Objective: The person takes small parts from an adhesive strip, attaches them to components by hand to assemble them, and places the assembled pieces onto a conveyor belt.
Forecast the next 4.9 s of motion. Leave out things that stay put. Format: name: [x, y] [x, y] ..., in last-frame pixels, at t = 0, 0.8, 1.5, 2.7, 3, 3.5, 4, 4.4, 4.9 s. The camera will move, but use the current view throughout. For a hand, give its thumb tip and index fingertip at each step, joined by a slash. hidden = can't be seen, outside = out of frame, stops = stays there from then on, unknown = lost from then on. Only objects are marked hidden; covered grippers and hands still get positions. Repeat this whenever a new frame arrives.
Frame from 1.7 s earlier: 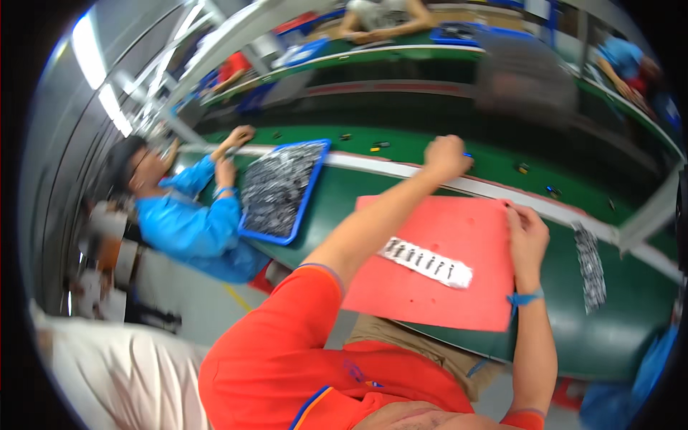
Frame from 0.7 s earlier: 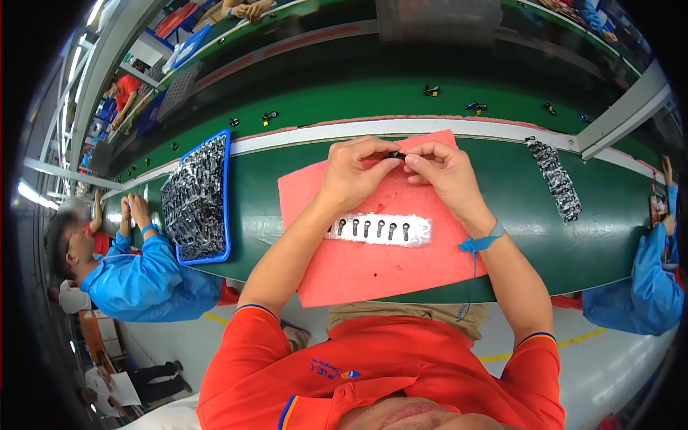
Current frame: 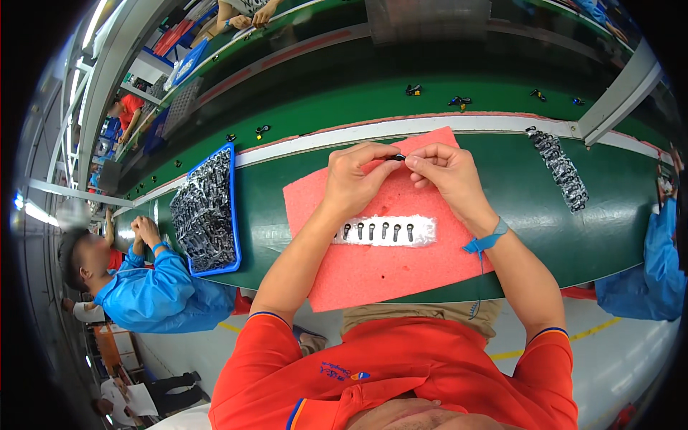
black earbud body with circuit board: [393, 157] [396, 150] hidden [322, 113] stops
black earbud body with circuit board: [460, 102] [460, 102] [460, 102] [460, 102] [460, 102] [460, 102] [375, 100] [399, 149] [392, 174]
small black earbud cover: [400, 158] [401, 153] hidden [324, 111] stops
small black earbud cover: [411, 231] [411, 231] [411, 231] [411, 231] [420, 205] [434, 164] [428, 148] [412, 157] [401, 176]
left hand: [394, 163]/[395, 152] [388, 159]/[389, 147] [391, 170]/[394, 156] [390, 230]/[382, 221] [393, 237]/[386, 229] [376, 142]/[370, 141] [366, 110]/[360, 106] [379, 150]/[385, 142] [396, 183]/[401, 153]
right hand: [409, 161]/[407, 160] [406, 160]/[408, 155] [405, 170]/[404, 163] [414, 240]/[410, 227] [415, 238]/[412, 226] [442, 169]/[433, 161] [434, 150]/[429, 146] [421, 159]/[414, 156] [411, 174]/[408, 171]

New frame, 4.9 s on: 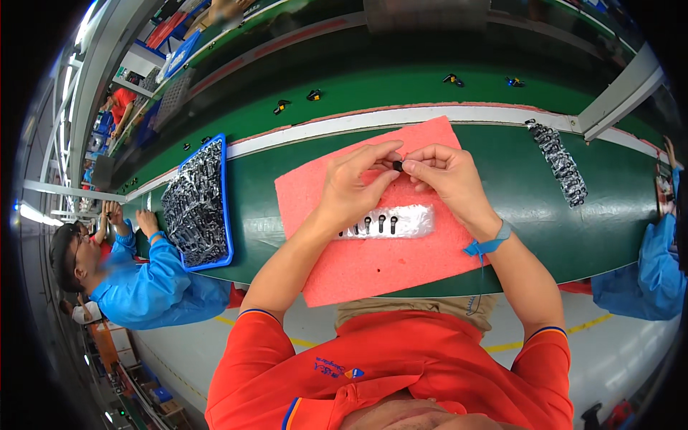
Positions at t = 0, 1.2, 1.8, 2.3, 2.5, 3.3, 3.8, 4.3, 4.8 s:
black earbud body with circuit board: [389, 163] [403, 159] [403, 164] [399, 164] [394, 167] [374, 170] [393, 167] [397, 171] [369, 162]
small black earbud cover: [398, 166] [407, 159] [405, 164] [402, 164] [399, 166] [381, 168] [378, 166] [376, 163] [373, 161]
left hand: [392, 173]/[397, 142] [398, 166]/[402, 150] [398, 170]/[403, 156] [396, 170]/[401, 158] [398, 172]/[402, 160] [404, 170]/[405, 159] [415, 162]/[419, 158] [420, 169]/[419, 167] [398, 163]/[403, 156]
right hand: [408, 164]/[404, 161] [415, 159]/[411, 158] [413, 161]/[412, 157] [410, 166]/[408, 161] [411, 169]/[411, 164] [418, 164]/[415, 160] [436, 153]/[434, 153] [443, 155]/[441, 156] [418, 160]/[411, 153]

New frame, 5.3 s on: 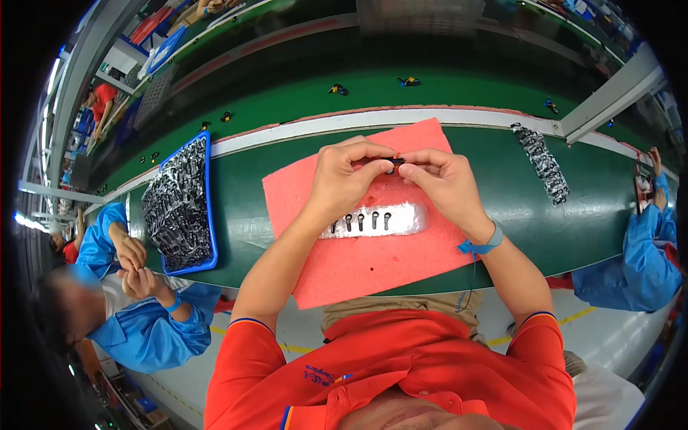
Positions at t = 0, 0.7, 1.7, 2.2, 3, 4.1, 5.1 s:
black earbud body with circuit board: [394, 162] [404, 166] [355, 123] [256, 113] stops
black earbud body with circuit board: [409, 82] [409, 82] [409, 82] [409, 82] [409, 82] hidden [393, 154]
small black earbud cover: [398, 162] [406, 167] [361, 123] [258, 113] stops
small black earbud cover: [387, 220] [387, 220] [387, 220] [387, 220] hidden hidden [396, 152]
left hand: [387, 166]/[391, 156] [391, 174]/[392, 143] [352, 124]/[356, 115] [345, 133]/[344, 129] [346, 182]/[342, 180] [379, 137]/[379, 121] [389, 162]/[390, 147]
right hand: [404, 170]/[399, 158] [409, 159]/[399, 161] [405, 158]/[403, 151] [394, 217]/[390, 207] [410, 200]/[408, 196] [420, 137]/[411, 134] [407, 153]/[401, 149]

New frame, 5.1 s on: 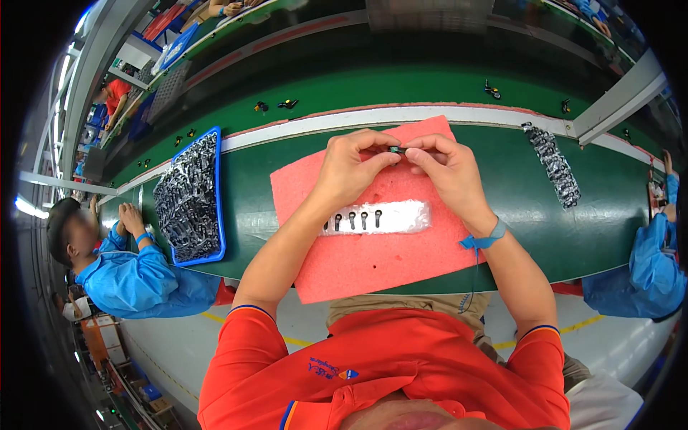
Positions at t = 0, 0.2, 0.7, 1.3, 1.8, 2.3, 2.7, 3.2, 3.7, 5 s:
black earbud body with circuit board: [393, 149] [395, 150] [399, 150] [403, 151] [401, 152] [398, 154] [396, 149] [402, 148] [349, 83] [303, 93]
small black earbud cover: [402, 150] [402, 151] [403, 152] [404, 153] [402, 154] [400, 156] [396, 150] [401, 148] [351, 84] [305, 92]
small black earbud cover: [377, 218] [377, 218] [377, 218] [377, 218] [377, 218] [377, 218] [377, 218] [377, 218] [377, 218] [417, 149]
left hand: [395, 161]/[396, 146] [393, 156]/[393, 141] [396, 159]/[398, 146] [392, 158]/[395, 148] [393, 159]/[397, 149] [393, 162]/[396, 150] [386, 154]/[391, 142] [400, 159]/[403, 140] [347, 89]/[344, 79] [369, 155]/[367, 153]
right hand: [413, 152]/[407, 147] [414, 151]/[409, 145] [411, 154]/[408, 151] [410, 157]/[407, 150] [412, 160]/[411, 153] [411, 162]/[410, 154] [406, 157]/[404, 150] [412, 146]/[399, 142] [401, 171]/[400, 163] [426, 150]/[420, 149]

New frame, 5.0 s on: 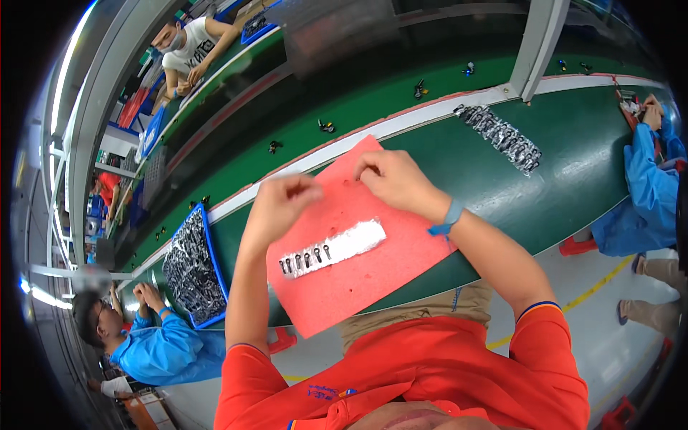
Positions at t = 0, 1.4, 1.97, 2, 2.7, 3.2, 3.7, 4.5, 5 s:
black earbud body with circuit board: [419, 89] [296, 198] [298, 200] [298, 200] [307, 197] [307, 200] [299, 199] [299, 190] [283, 143]
small black earbud cover: [356, 177] [332, 189] [326, 195] [325, 195] [327, 195] [323, 198] [315, 195] [310, 190] [286, 140]
left hand: [318, 196]/[316, 195] [329, 196]/[329, 179] [334, 201]/[331, 178] [334, 201]/[331, 178] [336, 201]/[331, 180] [332, 202]/[329, 179] [335, 205]/[323, 176] [324, 191]/[322, 172] [297, 139]/[289, 129]
right hand: [365, 175]/[361, 175] [350, 186]/[346, 183] [348, 193]/[346, 189] [348, 193]/[346, 189] [347, 194]/[346, 188] [345, 198]/[347, 195] [345, 189]/[340, 195] [344, 182]/[336, 187] [342, 202]/[341, 194]

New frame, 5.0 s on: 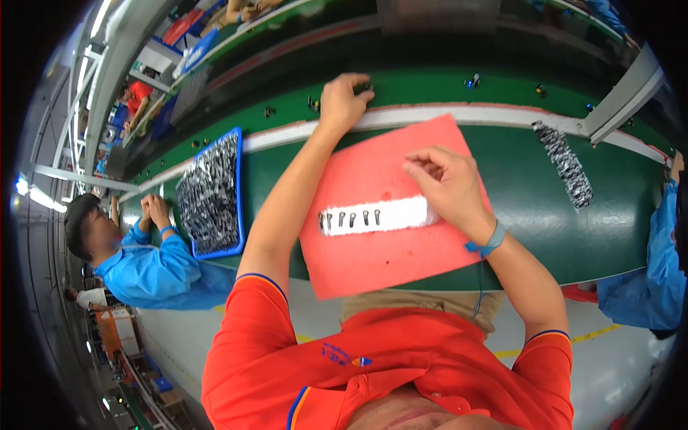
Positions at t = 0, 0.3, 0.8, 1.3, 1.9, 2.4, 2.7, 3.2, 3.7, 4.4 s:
black earbud body with circuit board: [540, 91] [540, 91] [540, 91] [540, 91] [540, 91] [540, 91] [522, 93] [475, 86] [390, 151] [399, 150]
small black earbud cover: [377, 216] [377, 216] [377, 216] [386, 201] [401, 165] [407, 167] [404, 167] [415, 149] [405, 156] [405, 154]
left hand: [370, 91]/[364, 78] [354, 192]/[352, 184] [362, 223]/[355, 221] [365, 221]/[359, 218] [391, 166]/[391, 166] [478, 77]/[485, 71] [489, 83]/[500, 85] [417, 92]/[418, 82] [398, 161]/[398, 149] [400, 161]/[401, 148]
right hand: [409, 168]/[410, 160] [392, 216]/[388, 207] [386, 230]/[390, 226] [395, 199]/[395, 193] [407, 165]/[403, 161] [409, 165]/[409, 164] [405, 165]/[406, 164] [420, 149]/[418, 154] stops

